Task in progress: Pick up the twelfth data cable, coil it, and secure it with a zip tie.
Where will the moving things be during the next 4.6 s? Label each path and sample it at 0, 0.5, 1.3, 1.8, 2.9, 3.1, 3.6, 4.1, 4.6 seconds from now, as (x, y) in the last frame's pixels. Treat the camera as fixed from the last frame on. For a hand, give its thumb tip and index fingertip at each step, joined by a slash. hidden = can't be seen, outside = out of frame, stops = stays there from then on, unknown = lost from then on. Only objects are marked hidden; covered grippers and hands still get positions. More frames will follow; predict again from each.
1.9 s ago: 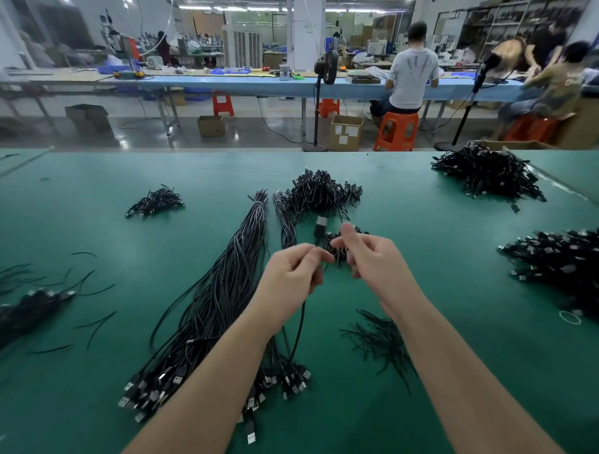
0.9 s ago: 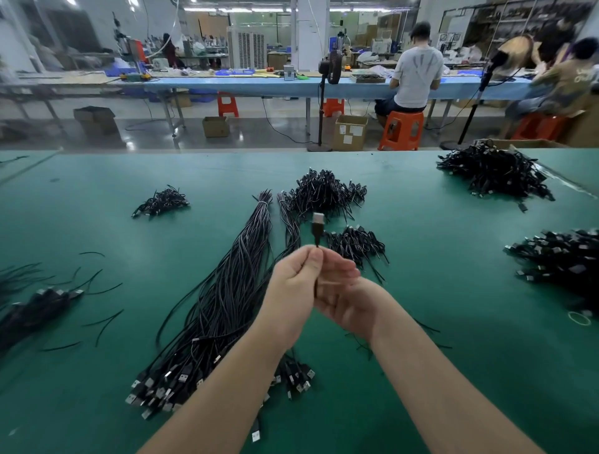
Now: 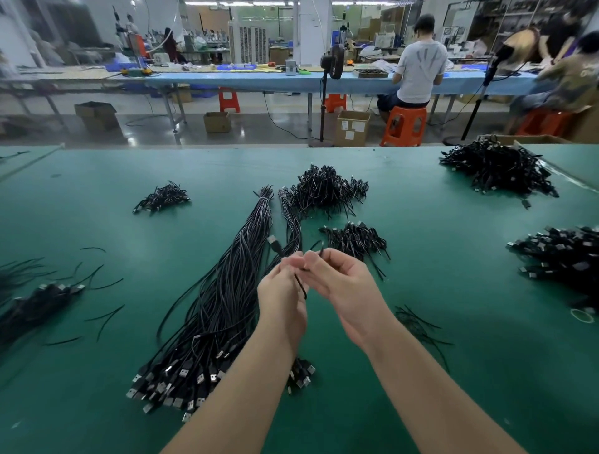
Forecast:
black USB data cable: (295, 271) (275, 263) (309, 296) (298, 270) (307, 269) (327, 289) (321, 273) (326, 263) (305, 257)
left hand: (296, 271)/(304, 259) (256, 241)/(273, 235) (314, 288)/(332, 294) (297, 265)/(317, 270) (313, 247)/(335, 250) (337, 271)/(356, 284) (320, 259)/(338, 264) (330, 261)/(343, 268) (293, 239)/(308, 237)
right hand: (305, 255)/(300, 267) (314, 287)/(296, 291) (317, 258)/(306, 271) (320, 244)/(300, 254) (324, 294)/(314, 303) (337, 264)/(325, 279) (345, 232)/(341, 241) (355, 229)/(338, 236) (334, 289)/(331, 285)

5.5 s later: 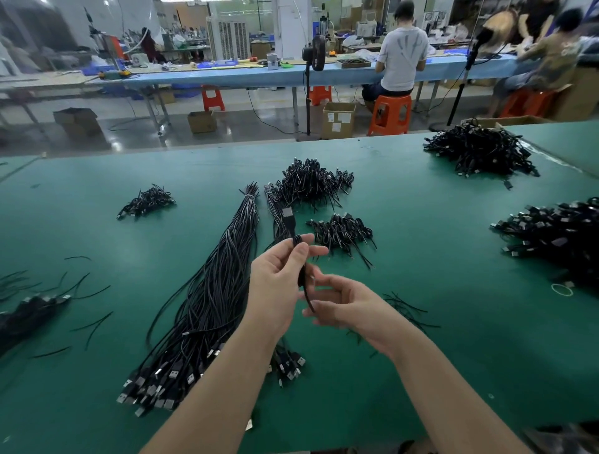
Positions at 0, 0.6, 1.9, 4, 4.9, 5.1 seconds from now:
black USB data cable: (301, 263) (297, 264) (317, 291) hidden (317, 312) (314, 305)
left hand: (301, 247)/(312, 240) (298, 247)/(312, 243) (316, 275)/(298, 279) unknown
right hand: (305, 305)/(304, 283) (318, 278)/(304, 254) (312, 298)/(306, 305) unknown

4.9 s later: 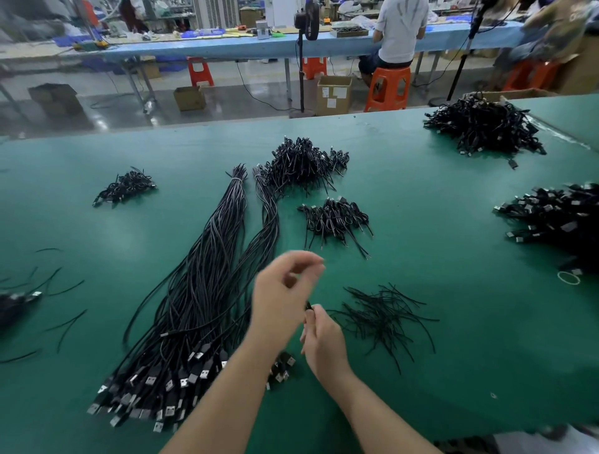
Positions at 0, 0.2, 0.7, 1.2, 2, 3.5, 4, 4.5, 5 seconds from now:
black USB data cable: (308, 308) (305, 301) (295, 306) (293, 307) (291, 314) (297, 323) (299, 311) (311, 318) (309, 323)
thin black tie: hidden hidden (294, 313) (304, 307) (297, 311) (288, 312) (294, 302) (299, 314) hidden
left hand: (319, 270)/(324, 265) (257, 279)/(257, 271) (291, 312)/(301, 305) (292, 315)/(300, 314) (287, 311)/(289, 324) (289, 322)/(284, 315) (287, 305)/(292, 304) (296, 319)/(298, 319) (282, 333)/(287, 333)
right hand: (311, 311)/(308, 330) (309, 308)/(304, 327) (302, 316)/(303, 333) (300, 315)/(301, 334) (292, 317)/(284, 318) (287, 325)/(299, 332) (290, 313)/(301, 332) (296, 324)/(299, 340) (305, 329)/(305, 341)

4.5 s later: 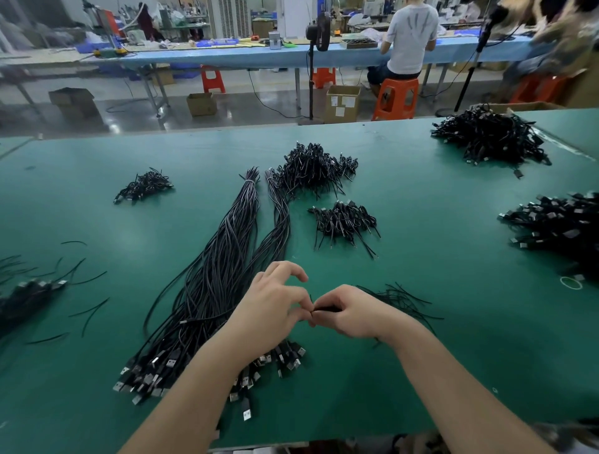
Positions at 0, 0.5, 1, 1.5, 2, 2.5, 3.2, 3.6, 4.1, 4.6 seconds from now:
black USB data cable: (323, 308) (321, 312) (324, 292) (309, 281) (313, 271) (318, 278) (330, 285) (330, 292) (322, 284) (329, 284)
left hand: (309, 309)/(311, 309) (296, 321)/(301, 320) (301, 277)/(300, 286) (303, 280)/(307, 282) (303, 276)/(305, 278) (309, 279)/(314, 278) (309, 274)/(311, 274) (314, 278)/(313, 279) (318, 291)/(319, 295) (315, 277)/(313, 280)
right hand: (309, 313)/(312, 328) (317, 319)/(317, 329) (312, 278)/(301, 298) (307, 288)/(298, 275) (321, 269)/(315, 277) (315, 276)/(305, 273) (326, 268)/(315, 291) (320, 275)/(315, 290) (321, 285)/(314, 274) (320, 268)/(316, 292)

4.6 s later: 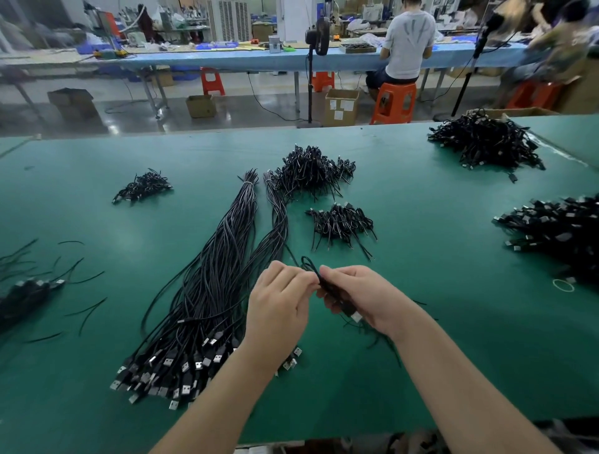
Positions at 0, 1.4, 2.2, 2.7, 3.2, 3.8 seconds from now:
left hand: (311, 277)/(310, 280) (316, 284)/(319, 285) (313, 278)/(315, 281) (304, 271)/(308, 274) (310, 278)/(314, 282) (317, 294)/(321, 304)
right hand: (317, 268)/(312, 291) (318, 277)/(312, 272) (321, 278)/(312, 280) (331, 263)/(322, 283) (318, 277)/(311, 277) (324, 278)/(314, 279)

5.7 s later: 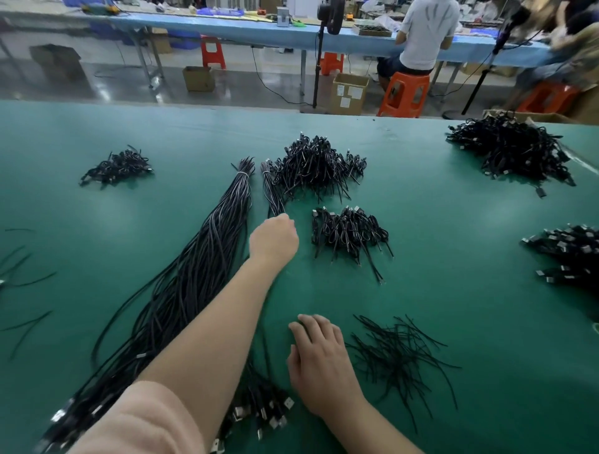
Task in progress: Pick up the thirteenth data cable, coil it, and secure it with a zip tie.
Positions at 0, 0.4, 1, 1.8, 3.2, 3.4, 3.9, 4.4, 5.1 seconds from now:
black USB data cable: hidden hidden hidden (247, 299) (308, 280) (303, 297) (322, 326) (331, 294) (340, 340)
left hand: (286, 221)/(284, 232) (237, 310)/(234, 282) (244, 332)/(239, 286) (243, 317)/(240, 289) (300, 285)/(303, 285) (286, 310)/(287, 309) (334, 280)/(358, 297) (331, 292)/(347, 318) (351, 353)/(380, 372)
right hand: (295, 348)/(293, 331) (295, 350)/(292, 333) (253, 350)/(237, 319) (266, 296)/(264, 287) (339, 264)/(321, 274) (395, 221)/(351, 246) (338, 263)/(334, 271) (360, 242)/(345, 274) (314, 276)/(303, 298)

